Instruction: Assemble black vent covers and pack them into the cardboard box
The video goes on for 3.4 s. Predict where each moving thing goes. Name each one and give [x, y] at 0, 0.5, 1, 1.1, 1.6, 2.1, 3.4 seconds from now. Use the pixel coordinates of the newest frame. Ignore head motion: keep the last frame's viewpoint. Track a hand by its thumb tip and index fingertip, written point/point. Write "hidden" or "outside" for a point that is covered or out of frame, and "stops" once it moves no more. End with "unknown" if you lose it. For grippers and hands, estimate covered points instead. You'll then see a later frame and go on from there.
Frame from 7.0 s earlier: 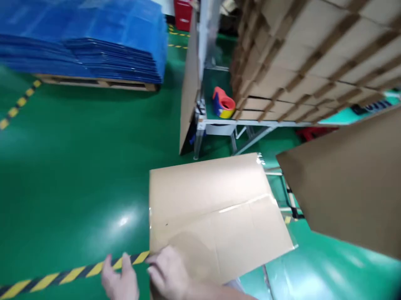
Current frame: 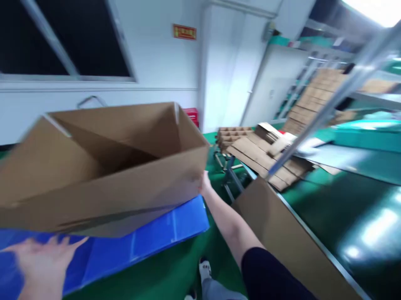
brown cardboard box: [291, 238] [300, 269] outside outside hidden hidden hidden

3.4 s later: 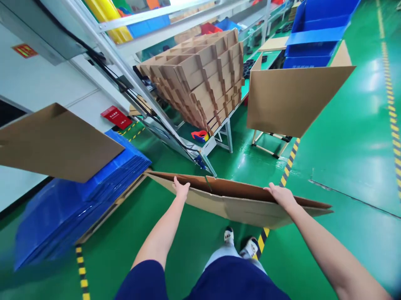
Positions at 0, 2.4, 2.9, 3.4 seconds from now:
left hand: [189, 182]/[180, 177] [219, 195]/[215, 193] unknown
right hand: [266, 190]/[271, 191] [230, 201]/[223, 194] [227, 213]/[218, 213] [226, 155]/[227, 157]

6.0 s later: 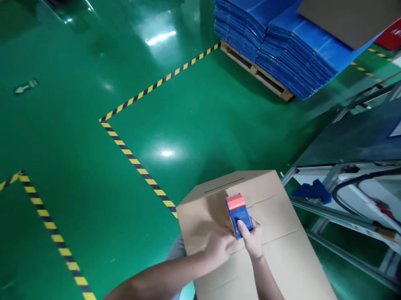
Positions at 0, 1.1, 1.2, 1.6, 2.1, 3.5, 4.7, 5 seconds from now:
brown cardboard box: [251, 242] [249, 243] [251, 245] [260, 266] hidden [244, 238] [249, 239] [275, 271]
blue and orange tape dispenser: [239, 215] [240, 228] [242, 227] [245, 230] outside outside outside outside
left hand: [240, 233]/[236, 235] [227, 180]/[224, 176] [225, 179]/[222, 176] [239, 180]/[231, 189] unknown
right hand: [238, 221]/[240, 228] [240, 229]/[243, 242] [241, 229]/[244, 242] [240, 230]/[243, 242] outside outside outside outside

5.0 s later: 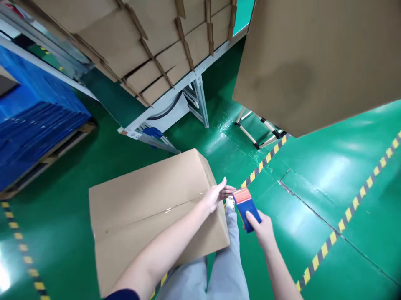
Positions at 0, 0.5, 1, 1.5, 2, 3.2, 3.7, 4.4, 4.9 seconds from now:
brown cardboard box: [157, 217] [157, 217] [157, 217] [158, 220] [166, 214] [180, 216] [180, 216] [181, 210] [181, 207]
blue and orange tape dispenser: [247, 209] [213, 190] [216, 213] [215, 216] outside outside [99, 298] outside outside
left hand: [227, 181]/[235, 190] [209, 161]/[207, 163] [199, 139]/[196, 141] [195, 154]/[198, 152] [197, 153]/[197, 150] [104, 286]/[114, 280] [88, 173]/[87, 176] [99, 199]/[100, 202] [101, 196]/[103, 199]
right hand: [246, 213]/[246, 219] [210, 194]/[212, 200] [212, 214]/[215, 218] [212, 220]/[214, 223] outside outside [93, 279]/[109, 268] outside outside

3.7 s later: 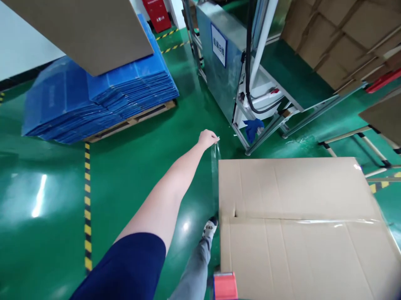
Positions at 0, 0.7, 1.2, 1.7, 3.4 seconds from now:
brown cardboard box: [301, 227] [307, 218] [305, 213] [284, 230] [261, 214]
blue and orange tape dispenser: [225, 287] outside outside hidden hidden
left hand: [220, 138]/[217, 141] [227, 169]/[223, 172] [227, 167]/[223, 170] [225, 166]/[222, 172] [222, 291]/[221, 286]
right hand: [215, 258]/[218, 251] outside outside unknown

